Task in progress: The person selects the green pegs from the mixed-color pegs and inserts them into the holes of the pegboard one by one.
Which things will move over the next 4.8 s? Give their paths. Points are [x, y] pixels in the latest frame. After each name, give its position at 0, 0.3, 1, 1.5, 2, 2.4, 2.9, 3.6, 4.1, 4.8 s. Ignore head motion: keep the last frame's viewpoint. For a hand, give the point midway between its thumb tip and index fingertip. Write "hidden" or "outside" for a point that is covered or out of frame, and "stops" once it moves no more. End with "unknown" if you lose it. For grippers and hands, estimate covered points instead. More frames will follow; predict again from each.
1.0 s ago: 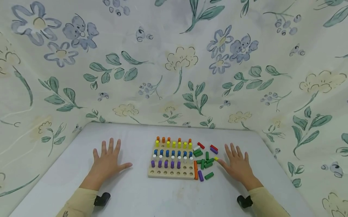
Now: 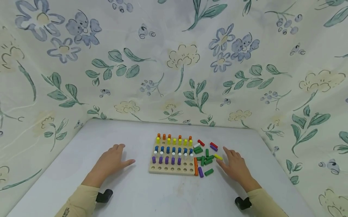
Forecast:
left hand: [122, 153] [124, 154] [129, 158] [133, 159] [135, 160] [138, 161] [140, 161] [144, 160] stops
right hand: [211, 154] [210, 156] [204, 159] [201, 161] [198, 162] [197, 164] [197, 164] [197, 163] [197, 161] [204, 157]

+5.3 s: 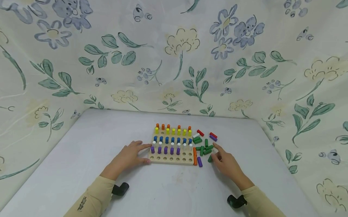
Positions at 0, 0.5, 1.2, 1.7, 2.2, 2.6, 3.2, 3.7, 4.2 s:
green wooden peg: [210, 159] [211, 158] [210, 158] [210, 158] [211, 158] [210, 157] [210, 156] [207, 153] [205, 151]
right hand: [203, 149] [203, 148] [201, 154] stops

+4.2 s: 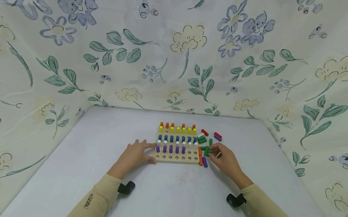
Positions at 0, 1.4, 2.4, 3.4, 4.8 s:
green wooden peg: [210, 151] [200, 154] [193, 154] [183, 154] [173, 154]
right hand: [200, 151] [190, 152] [183, 153] [174, 153] [164, 153]

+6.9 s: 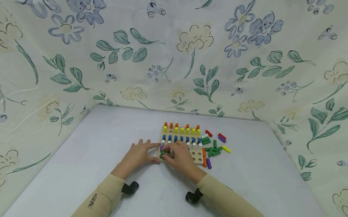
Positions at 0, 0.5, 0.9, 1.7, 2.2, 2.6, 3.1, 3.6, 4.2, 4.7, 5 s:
right hand: [154, 152] [153, 153] [154, 152] [158, 153] [161, 153] [165, 153] [169, 153] [172, 153] [176, 152] [179, 152] [182, 152]

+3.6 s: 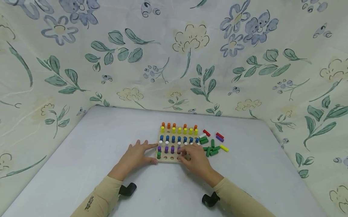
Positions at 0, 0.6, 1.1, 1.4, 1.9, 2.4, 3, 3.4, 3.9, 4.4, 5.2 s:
right hand: [170, 154] [174, 153] [176, 153] [180, 152] [184, 152] [188, 152] [193, 151] [194, 151] [197, 151] stops

